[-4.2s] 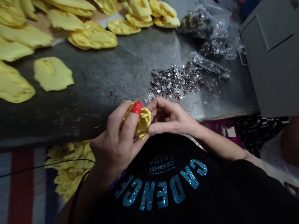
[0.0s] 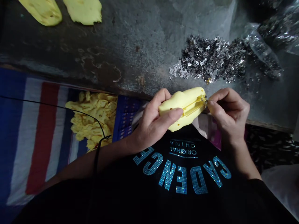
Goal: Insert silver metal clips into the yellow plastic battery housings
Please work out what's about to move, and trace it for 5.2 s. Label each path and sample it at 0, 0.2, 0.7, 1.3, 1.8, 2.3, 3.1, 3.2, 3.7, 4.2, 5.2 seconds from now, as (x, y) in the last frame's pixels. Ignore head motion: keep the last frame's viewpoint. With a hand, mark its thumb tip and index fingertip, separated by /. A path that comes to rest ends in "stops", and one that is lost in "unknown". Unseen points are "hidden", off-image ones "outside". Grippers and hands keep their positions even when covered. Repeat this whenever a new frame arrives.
yellow plastic battery housing: (183, 108) (183, 109) (183, 109) (185, 109) (202, 117) (214, 135) (214, 120) (203, 100) (177, 111) (146, 99) (164, 106)
left hand: (181, 110)/(171, 109) (181, 111)/(172, 110) (179, 110)/(175, 109) (185, 115)/(173, 113) (199, 150)/(198, 115) (195, 164)/(219, 115) (194, 149)/(205, 102) (187, 123)/(189, 98) (164, 117)/(168, 96) (136, 120)/(129, 85) (164, 136)/(156, 86)
right hand: (206, 102)/(209, 107) (205, 101)/(208, 107) (207, 104)/(209, 106) (201, 106)/(204, 92) (205, 108)/(210, 95) (220, 122)/(226, 106) (218, 115)/(221, 102) (205, 115)/(208, 102) (189, 102)/(190, 99) (180, 97)/(181, 92) (177, 104)/(183, 100)

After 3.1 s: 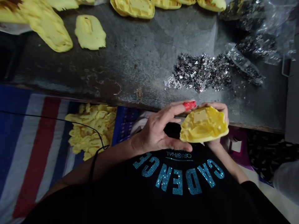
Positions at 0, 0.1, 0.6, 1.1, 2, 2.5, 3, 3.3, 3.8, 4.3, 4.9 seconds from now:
yellow plastic battery housing: (204, 125) (192, 108) (171, 118) (143, 109) (158, 114) (174, 119) (177, 121) (174, 119) (172, 118) (179, 120) (190, 120)
small silver metal clip: hidden hidden hidden hidden (168, 109) (185, 115) (185, 115) (184, 114) (183, 113) hidden hidden
left hand: (187, 153)/(193, 110) (180, 129)/(180, 106) (159, 125)/(163, 105) (134, 129)/(128, 98) (159, 142)/(151, 98) (176, 146)/(169, 105) (178, 147)/(170, 107) (177, 152)/(167, 108) (177, 144)/(164, 106) (178, 150)/(170, 110) (188, 149)/(191, 105)
right hand: (206, 120)/(209, 108) (196, 121)/(198, 109) (181, 110)/(183, 107) (174, 106)/(175, 102) (169, 113)/(174, 109) (186, 122)/(192, 111) (184, 120)/(194, 110) (183, 117)/(194, 109) (190, 121)/(178, 116) (187, 118)/(188, 100) (194, 117)/(199, 103)

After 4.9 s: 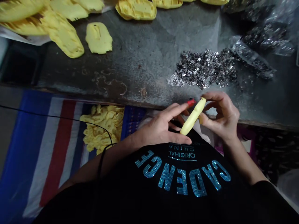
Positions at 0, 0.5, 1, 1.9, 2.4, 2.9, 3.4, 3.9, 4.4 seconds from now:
yellow plastic battery housing: (193, 116) (187, 117) (161, 104) (182, 112) (179, 111) (182, 107) (186, 110) (132, 111) hidden
yellow plastic battery housing: (138, 9) (138, 9) (138, 9) (138, 9) (138, 9) (138, 9) (138, 9) (138, 9) (134, 4)
left hand: (192, 146)/(194, 102) (183, 144)/(186, 125) (155, 102)/(159, 89) (175, 109)/(179, 93) (172, 106)/(178, 92) (183, 115)/(183, 92) (185, 140)/(189, 109) (121, 120)/(131, 112) (99, 122)/(102, 123)
right hand: (197, 114)/(203, 99) (192, 114)/(196, 97) (190, 84)/(190, 85) (194, 113)/(191, 114) (191, 113)/(183, 112) (186, 111)/(187, 90) (189, 112)/(193, 92) (160, 70)/(155, 53) (155, 18)/(153, 18)

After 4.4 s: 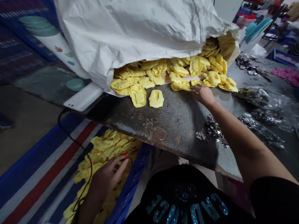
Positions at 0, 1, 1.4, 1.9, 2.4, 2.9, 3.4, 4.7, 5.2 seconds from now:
yellow plastic battery housing: (183, 85) (202, 142) (205, 153) (207, 160) (216, 161) (216, 162) (224, 165) (223, 169) (222, 171)
small silver metal clip: hidden hidden hidden (238, 151) (237, 152) (234, 151) (234, 160) (233, 161) (232, 163)
left hand: (133, 158)/(133, 159) (188, 139)/(183, 134) (200, 153)/(195, 146) (202, 157)/(198, 151) (210, 158)/(203, 155) (210, 158)/(203, 156) (218, 163)/(209, 160) (219, 170)/(205, 172) (215, 173)/(204, 175)
right hand: (192, 92)/(190, 91) (211, 149)/(209, 147) (258, 162)/(256, 161) (244, 152)/(242, 152) (240, 152)/(239, 154) (236, 153)/(233, 153) (237, 165)/(233, 164) (234, 165)/(231, 164) (235, 168)/(231, 168)

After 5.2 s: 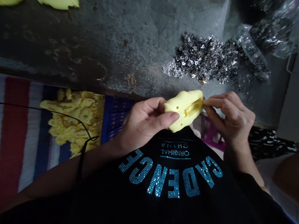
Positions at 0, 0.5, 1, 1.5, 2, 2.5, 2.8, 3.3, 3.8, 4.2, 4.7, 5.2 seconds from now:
yellow plastic battery housing: (184, 110) (183, 108) (185, 108) (189, 115) (193, 115) (167, 113) (158, 112) (158, 107) (163, 106) (164, 109) (161, 108) (168, 112)
small silver metal clip: hidden hidden hidden hidden hidden hidden hidden hidden hidden hidden (190, 95) (188, 111)
left hand: (176, 114)/(164, 118) (180, 109)/(167, 114) (179, 118)/(172, 115) (173, 152)/(191, 97) (184, 143)/(194, 107) (171, 106)/(163, 95) (153, 116)/(150, 92) (153, 103)/(153, 89) (159, 101)/(159, 89) (164, 103)/(156, 99) (158, 98)/(151, 98) (168, 102)/(161, 103)
right hand: (206, 106)/(201, 106) (208, 106)/(203, 102) (203, 105)/(204, 93) (198, 109)/(201, 98) (200, 108)/(206, 98) (177, 118)/(177, 102) (166, 120)/(171, 109) (191, 92)/(190, 93) (194, 90)/(190, 90) (190, 92)/(186, 92) (189, 97)/(189, 97) (188, 115)/(189, 115)

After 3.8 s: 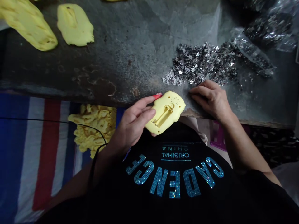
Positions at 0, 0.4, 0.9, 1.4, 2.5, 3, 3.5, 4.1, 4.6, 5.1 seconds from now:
yellow plastic battery housing: (165, 113) (164, 116) (162, 115) (168, 119) (174, 118) (174, 118) (181, 111) (194, 104) (182, 103) (143, 109)
small silver metal clip: hidden hidden (189, 100) (187, 117) (186, 115) hidden hidden hidden hidden hidden
left hand: (160, 109)/(161, 98) (163, 110)/(158, 107) (158, 106)/(153, 107) (167, 110)/(162, 110) (174, 107)/(167, 109) (174, 107)/(167, 109) (184, 112)/(174, 106) (195, 113)/(192, 112) (183, 112)/(174, 103) (133, 101)/(129, 99)
right hand: (194, 95)/(191, 95) (191, 97)/(187, 97) (189, 102)/(189, 102) (187, 120)/(187, 120) (190, 120)/(182, 122) (190, 119)/(182, 119) (185, 114)/(189, 91) (193, 108)/(210, 86) (188, 108)/(195, 88) (180, 89)/(175, 86)

